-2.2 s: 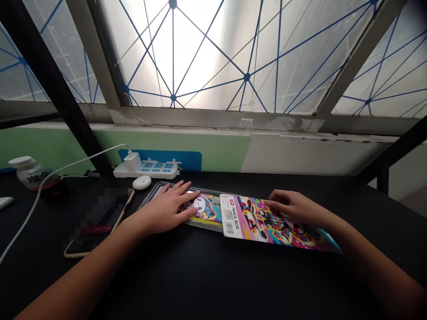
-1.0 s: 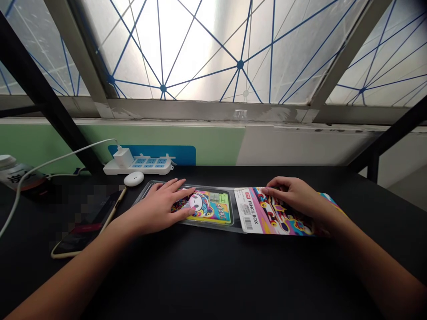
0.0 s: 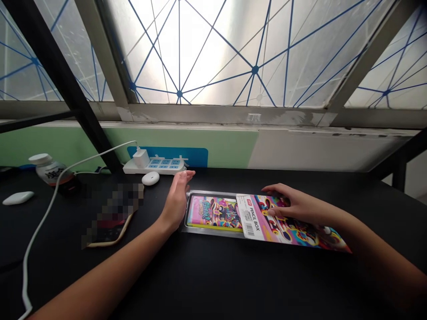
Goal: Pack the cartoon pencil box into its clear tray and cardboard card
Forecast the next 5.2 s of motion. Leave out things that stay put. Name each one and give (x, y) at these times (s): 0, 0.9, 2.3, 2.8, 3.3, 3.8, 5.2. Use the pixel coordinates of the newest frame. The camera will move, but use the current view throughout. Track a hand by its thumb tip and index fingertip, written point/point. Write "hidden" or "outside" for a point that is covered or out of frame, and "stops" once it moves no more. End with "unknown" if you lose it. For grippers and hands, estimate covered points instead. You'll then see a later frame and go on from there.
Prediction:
colorful printed cardboard card: (287, 224) (264, 218) (300, 229) (281, 226) (264, 217) (223, 214) (227, 224)
clear plastic tray: (234, 216) (217, 213) (213, 211) (220, 214) (210, 211) hidden (225, 205)
cartoon pencil box: (228, 214) (214, 211) (212, 209) (218, 211) (204, 208) hidden (224, 203)
left hand: (183, 171)/(194, 172) (218, 214)/(218, 192) (213, 207)/(212, 194) (228, 207)/(224, 187) (182, 164)/(191, 164) (172, 165)/(187, 164) (213, 213)/(210, 187)
right hand: (268, 211)/(261, 192) (250, 197)/(259, 203) (259, 197)/(260, 200) (240, 195)/(241, 195) (244, 206)/(241, 188) (213, 210)/(214, 187) (241, 217)/(243, 212)

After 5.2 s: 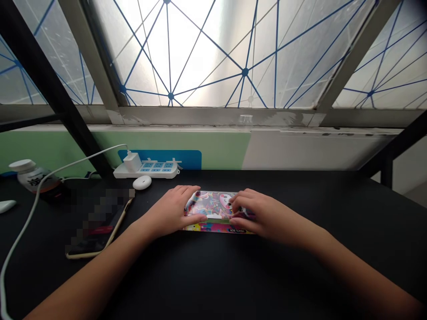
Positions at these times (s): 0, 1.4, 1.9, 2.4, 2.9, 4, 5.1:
colorful printed cardboard card: (219, 228) (217, 205) (222, 204) (242, 206) (262, 205) (284, 243) (218, 237)
clear plastic tray: (218, 208) hidden (166, 191) (166, 192) (203, 202) (202, 195) (213, 198)
cartoon pencil box: (216, 206) hidden hidden hidden (201, 200) (200, 194) (211, 196)
left hand: (205, 218)/(202, 191) (204, 222)/(198, 205) (211, 225)/(202, 188) (208, 223)/(201, 186) (205, 215)/(198, 189) (201, 194)/(203, 184) (197, 202)/(197, 188)
right hand: (233, 221)/(235, 215) (223, 224)/(217, 201) (239, 236)/(227, 203) (223, 240)/(211, 202) (227, 230)/(219, 201) (239, 255)/(208, 242) (189, 239)/(188, 238)

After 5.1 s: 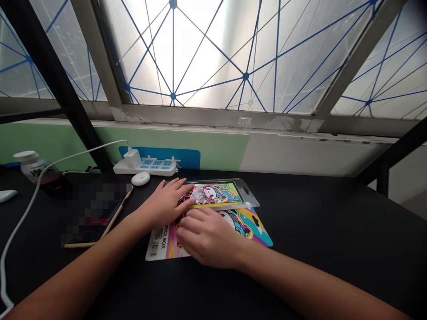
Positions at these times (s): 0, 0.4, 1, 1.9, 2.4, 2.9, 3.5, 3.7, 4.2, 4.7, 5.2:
colorful printed cardboard card: (210, 231) (205, 218) stops
cartoon pencil box: (207, 194) (206, 195) (205, 194) (217, 247) (224, 248) (222, 243) (210, 237) (209, 236) (207, 251) (213, 237) (210, 191)
left hand: (193, 199)/(193, 186) (195, 198)/(192, 181) (189, 195)/(187, 178) (176, 274)/(175, 224) (176, 276)/(163, 214) (173, 257)/(174, 231) (174, 262)/(161, 214) (174, 260)/(161, 211) (163, 248)/(164, 219) (144, 244)/(155, 216) (184, 209)/(170, 175)
right hand: (182, 233)/(182, 232) (222, 199)/(221, 186) (225, 199)/(226, 188) (257, 274)/(246, 233) (262, 207)/(256, 208) (263, 241)/(256, 222) (203, 227)/(207, 223) (202, 219)/(206, 217) (254, 319)/(238, 277) (266, 241)/(258, 225) (258, 210)/(254, 187)

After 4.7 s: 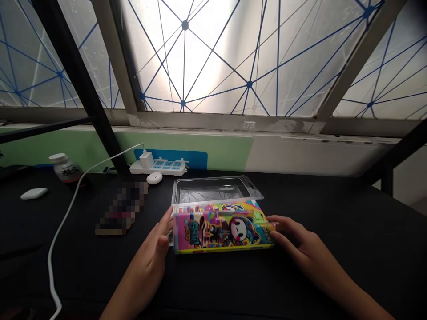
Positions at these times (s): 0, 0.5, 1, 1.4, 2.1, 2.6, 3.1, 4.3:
colorful printed cardboard card: (217, 207) (217, 207) (217, 207) (218, 224) (227, 227) (250, 228) (273, 212) (273, 216)
clear plastic tray: (216, 189) (216, 189) (216, 189) (217, 192) (198, 191) (196, 191) (201, 201) (209, 206)
cartoon pencil box: (223, 229) (221, 189) (215, 191) (213, 192) (195, 191) (194, 192) (200, 200) (208, 204)
left hand: (167, 232)/(172, 211) (200, 203)/(186, 175) (202, 202)/(191, 185) (223, 189)/(212, 177) (207, 190)/(202, 178) (207, 194)/(201, 180) (214, 203)/(212, 186) (223, 208)/(219, 191)
right hand: (271, 234)/(263, 221) (263, 206)/(258, 186) (244, 198)/(238, 186) (234, 230)/(225, 215) (241, 214)/(243, 210) (254, 200)/(262, 205) (253, 196)/(252, 195) (252, 194)/(256, 201)

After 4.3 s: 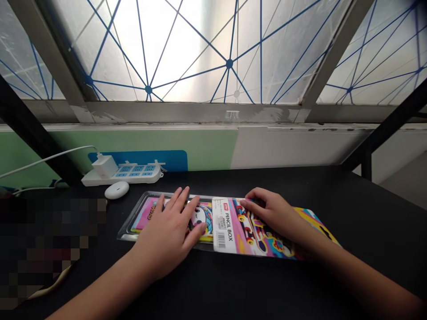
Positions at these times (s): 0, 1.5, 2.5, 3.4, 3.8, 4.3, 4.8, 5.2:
colorful printed cardboard card: (270, 232) (221, 216) (207, 213) (221, 190) (223, 186) (208, 215) (227, 215) (237, 216)
clear plastic tray: (187, 222) hidden (210, 202) (223, 209) (224, 203) (190, 201) (159, 198) (157, 198)
cartoon pencil box: (185, 220) hidden (211, 204) (223, 207) (225, 204) hidden hidden hidden
left hand: (205, 223)/(201, 198) (169, 197)/(164, 178) (147, 173)/(153, 197) (195, 227)/(198, 190) (189, 208)/(186, 181) (198, 237)/(195, 213) (206, 249)/(196, 195) (200, 232)/(195, 193)
right hand: (241, 199)/(246, 205) (243, 195)/(243, 186) (261, 210)/(270, 210) (253, 203)/(251, 178) (257, 216)/(264, 187) (241, 237)/(226, 212) (260, 247)/(239, 209) (236, 262)/(217, 211)

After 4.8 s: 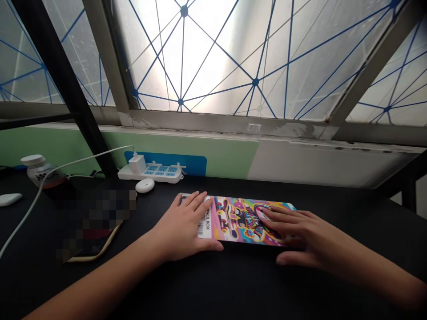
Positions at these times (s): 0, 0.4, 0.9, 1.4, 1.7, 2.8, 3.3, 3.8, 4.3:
colorful printed cardboard card: (246, 222) (258, 223) (276, 218) (291, 219) (324, 217) (213, 260) stops
clear plastic tray: (185, 197) (184, 197) (214, 215) (205, 209) (199, 201) (213, 209) stops
cartoon pencil box: hidden hidden (209, 214) (203, 207) (198, 200) (207, 207) (213, 206) (217, 208) (226, 281)
left hand: (225, 250)/(215, 200) (220, 233)/(215, 197) (205, 212)/(206, 202) (199, 210)/(201, 196) (200, 204)/(200, 191) (197, 196)/(197, 193) (199, 199)/(198, 195) (201, 205)/(197, 186) (177, 287)/(197, 273)
right hand: (277, 260)/(256, 219) (252, 269)/(236, 218) (258, 257)/(246, 213) (270, 225)/(248, 214) (299, 228)/(265, 210) (223, 212)/(226, 216) (236, 215)/(235, 199) (238, 215)/(242, 198) (287, 288)/(270, 279)

